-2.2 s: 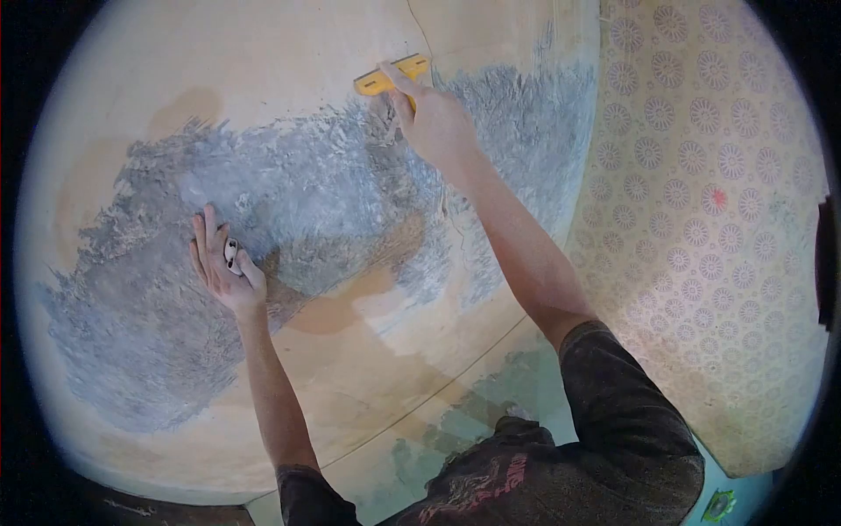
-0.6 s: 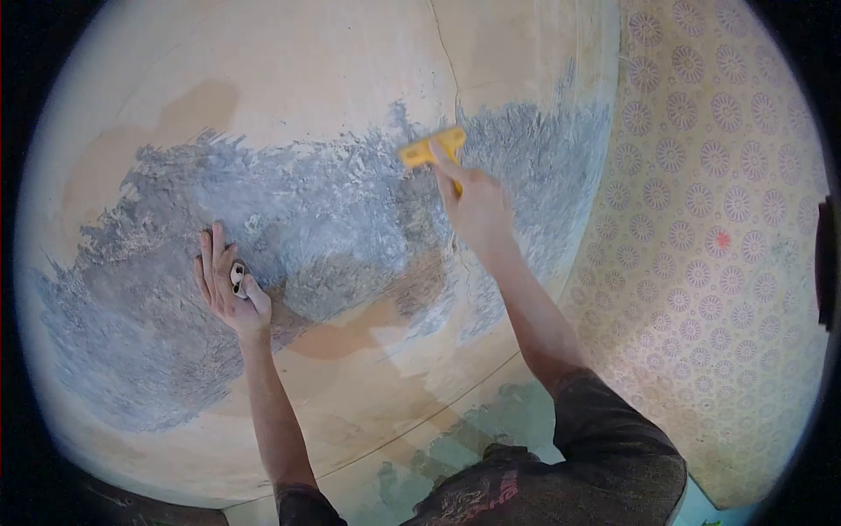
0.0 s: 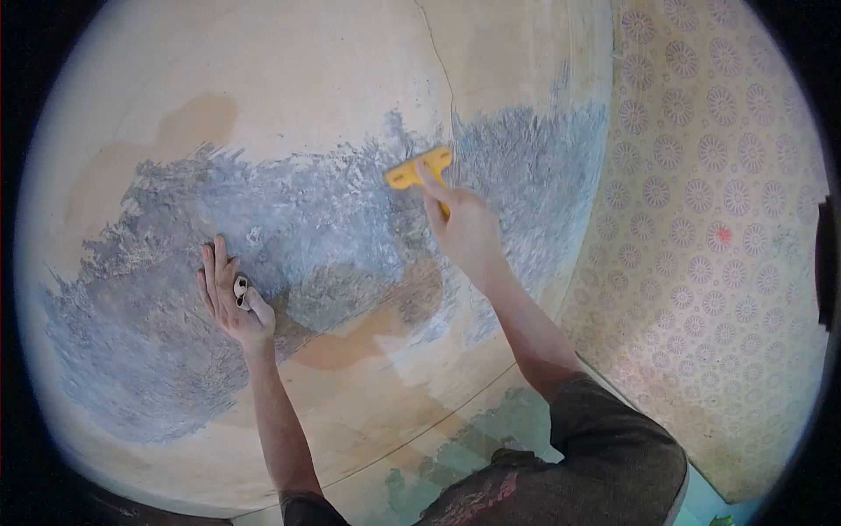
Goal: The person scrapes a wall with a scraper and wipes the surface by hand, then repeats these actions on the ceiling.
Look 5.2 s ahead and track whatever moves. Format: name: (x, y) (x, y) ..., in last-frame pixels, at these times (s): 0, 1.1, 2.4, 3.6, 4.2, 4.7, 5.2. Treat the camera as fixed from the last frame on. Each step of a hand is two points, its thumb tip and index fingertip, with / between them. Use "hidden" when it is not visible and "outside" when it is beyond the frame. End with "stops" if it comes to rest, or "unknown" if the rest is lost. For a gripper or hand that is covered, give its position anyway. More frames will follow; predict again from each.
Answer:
yellow scraper: (424, 174) (422, 181) (404, 144) (394, 107) (432, 247) (501, 280) (373, 161)
small flat brush: (243, 293) (243, 294) hidden (240, 296) (234, 295) (221, 293) (239, 253)
right hand: (428, 193)/(424, 161) (428, 209)/(420, 177) (407, 162)/(403, 130) (394, 125)/(389, 91) (436, 265)/(426, 239) (508, 317)/(507, 274) (392, 197)/(374, 159)

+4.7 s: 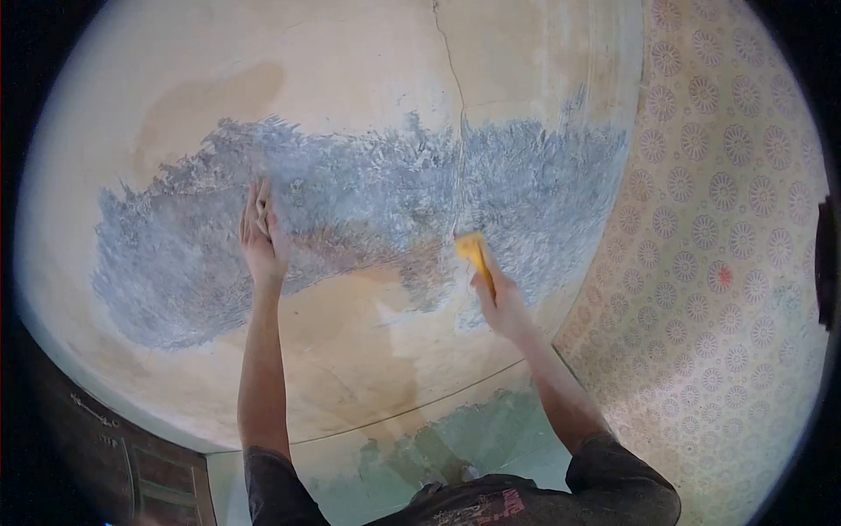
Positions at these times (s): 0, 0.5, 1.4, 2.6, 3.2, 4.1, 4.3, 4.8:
yellow scraper: (476, 255) (386, 146) (366, 147) (359, 161) (357, 166) (351, 180) (348, 122) (382, 239)
small flat brush: (264, 217) (283, 194) (279, 203) (274, 209) (275, 210) (272, 212) (272, 211) (345, 263)
left hand: (272, 212)/(266, 182) (285, 191)/(279, 164) (285, 198)/(279, 173) (274, 201)/(278, 179) (276, 205)/(280, 183) (273, 204)/(278, 184) (272, 205)/(277, 188) (351, 258)/(347, 241)
right hand: (475, 286)/(483, 252) (396, 173)/(387, 144) (368, 177)/(363, 144) (359, 185)/(355, 155) (358, 194)/(355, 162) (348, 199)/(348, 170) (348, 141)/(349, 112) (381, 260)/(388, 225)

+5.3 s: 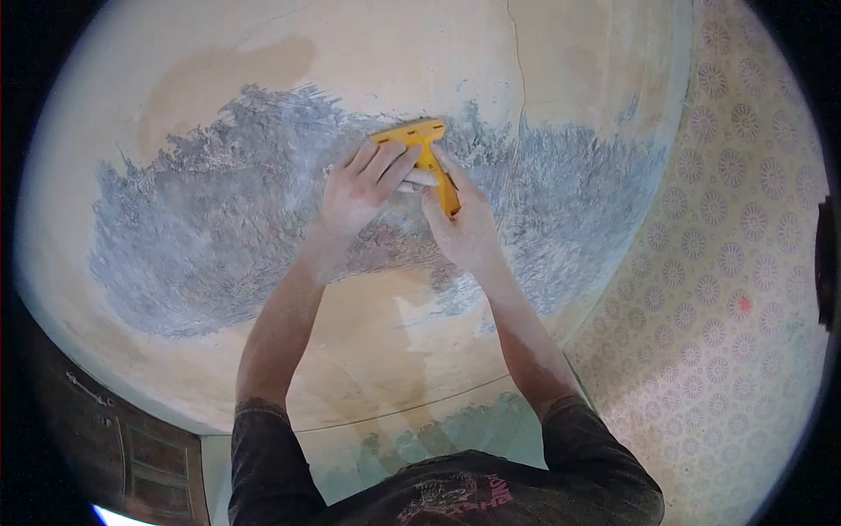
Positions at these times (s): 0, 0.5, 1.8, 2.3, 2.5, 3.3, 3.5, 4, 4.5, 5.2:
yellow scraper: (423, 147) (434, 149) (438, 146) (462, 123) (473, 117) (487, 140) (486, 140) (463, 390) (440, 402) (423, 435)
small flat brush: (417, 179) (425, 172) (432, 179) (457, 147) (467, 139) (481, 161) (477, 163) (448, 383) (439, 440) (411, 471)
left hand: (396, 182)/(415, 149) (411, 169)/(434, 131) (412, 166)/(438, 135) (435, 146)/(462, 112) (444, 140)/(472, 110) (459, 160)/(487, 131) (458, 160)/(486, 131) (454, 381)/(453, 377) (437, 417)/(436, 426) (407, 460)/(409, 457)
right hand: (425, 194)/(446, 144) (430, 190)/(442, 139) (431, 186)/(451, 140) (453, 169)/(475, 124) (463, 155)/(483, 112) (476, 174)/(491, 139) (477, 177)/(491, 145) (470, 397)/(469, 406) (441, 421)/(448, 425) (411, 460)/(429, 455)

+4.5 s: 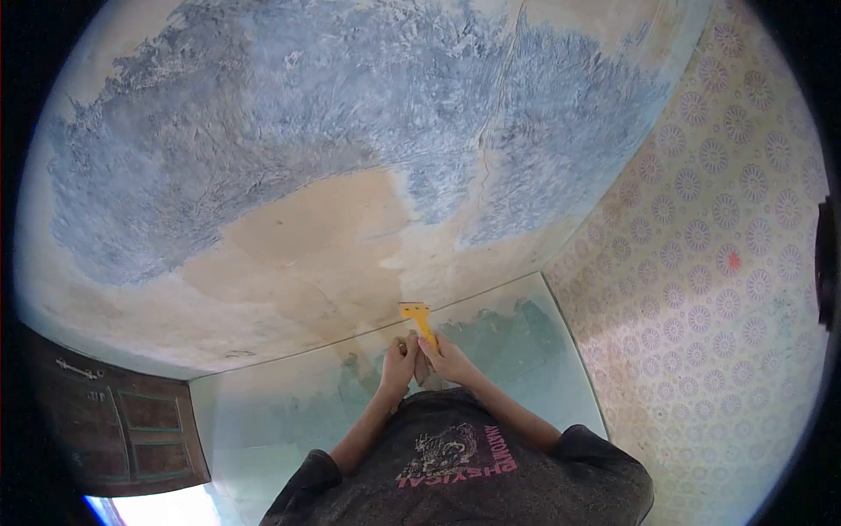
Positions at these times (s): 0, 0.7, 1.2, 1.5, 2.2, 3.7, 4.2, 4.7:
yellow scraper: (419, 320) (402, 357) (400, 349) (426, 335) (530, 281) (509, 275) (505, 268) (511, 280)
small flat brush: (419, 363) (391, 397) (380, 384) (397, 366) (147, 24) (368, 104) (457, 100) (452, 15)
left hand: (416, 337)/(416, 347) (387, 385)/(389, 382) (380, 380)/(381, 374) (391, 370)/(389, 355) (161, 36)/(148, 18) (355, 133)/(368, 113) (431, 118)/(445, 91) (448, 55)/(472, 27)
right hand: (420, 341)/(427, 345) (391, 386)/(409, 379) (388, 375)/(403, 370) (405, 358)/(418, 356) (505, 295)/(507, 297) (499, 292)/(491, 299) (498, 283)/(492, 290) (512, 293)/(498, 302)

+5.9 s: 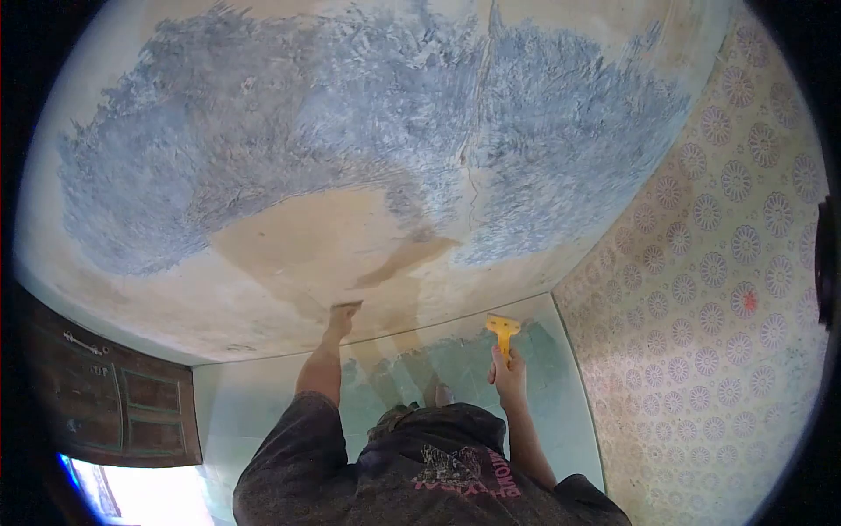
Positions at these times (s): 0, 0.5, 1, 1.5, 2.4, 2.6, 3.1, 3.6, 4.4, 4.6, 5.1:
yellow scraper: (503, 334) (427, 333) (347, 333) (398, 303) (341, 264) (337, 269) (333, 266) (343, 263) (390, 241) (378, 249) (323, 278)
small flat brush: (347, 309) (347, 405) (319, 393) (309, 321) (316, 301) (312, 304) (308, 305) hidden hidden hidden hidden
left hand: (355, 307)/(362, 299) (333, 397)/(339, 398) (307, 384)/(307, 386) (306, 302)/(312, 305) (336, 274)/(346, 289) (334, 273)/(348, 284) (326, 278)/(334, 286) (340, 289)/(344, 286) (378, 234)/(395, 253) (365, 244)/(384, 261) (312, 273)/(330, 279)
right hand: (495, 348)/(495, 354) (424, 349)/(429, 354) (342, 353)/(352, 343) (384, 310)/(395, 306) (334, 280)/(349, 271) (328, 286)/(344, 276) (324, 279)/(339, 268) (336, 277)/(349, 266) (378, 254)/(396, 247) (365, 263)/(384, 255) (316, 291)/(331, 283)

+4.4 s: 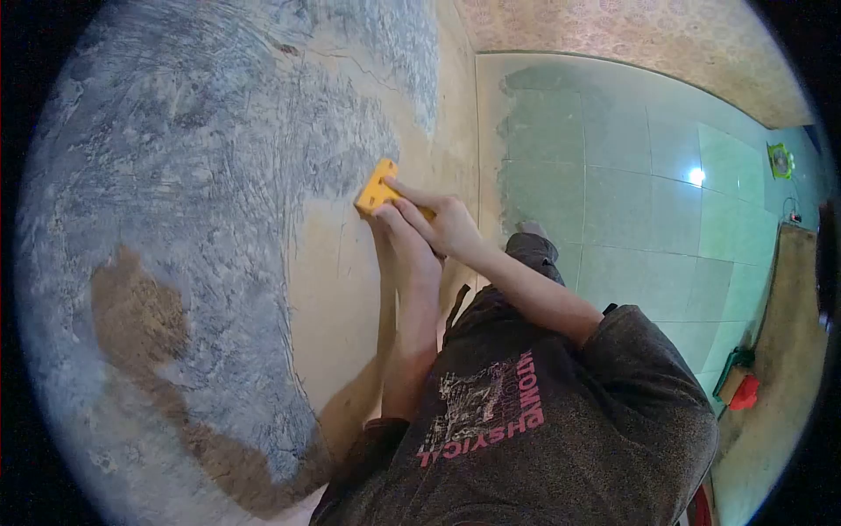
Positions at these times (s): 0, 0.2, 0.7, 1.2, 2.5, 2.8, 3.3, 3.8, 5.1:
yellow scraper: (382, 192) (392, 203) (427, 302) (423, 305) (404, 223) (413, 299) (417, 294) (415, 295) (418, 279)
left hand: (370, 209)/(401, 193) (382, 221)/(411, 205) (420, 318)/(428, 294) (406, 327)/(424, 303) (389, 235)/(405, 220) (398, 323)/(419, 293) (418, 311)/(430, 296) (407, 319)/(438, 285) (417, 295)/(437, 282)
right hand: (401, 206)/(393, 181) (414, 221)/(402, 194) (448, 314)/(437, 291) (439, 319)/(426, 295) (424, 228)/(413, 206) (433, 314)/(421, 291) (436, 304)/(422, 281) (433, 307)/(418, 280) (435, 285)/(422, 261)

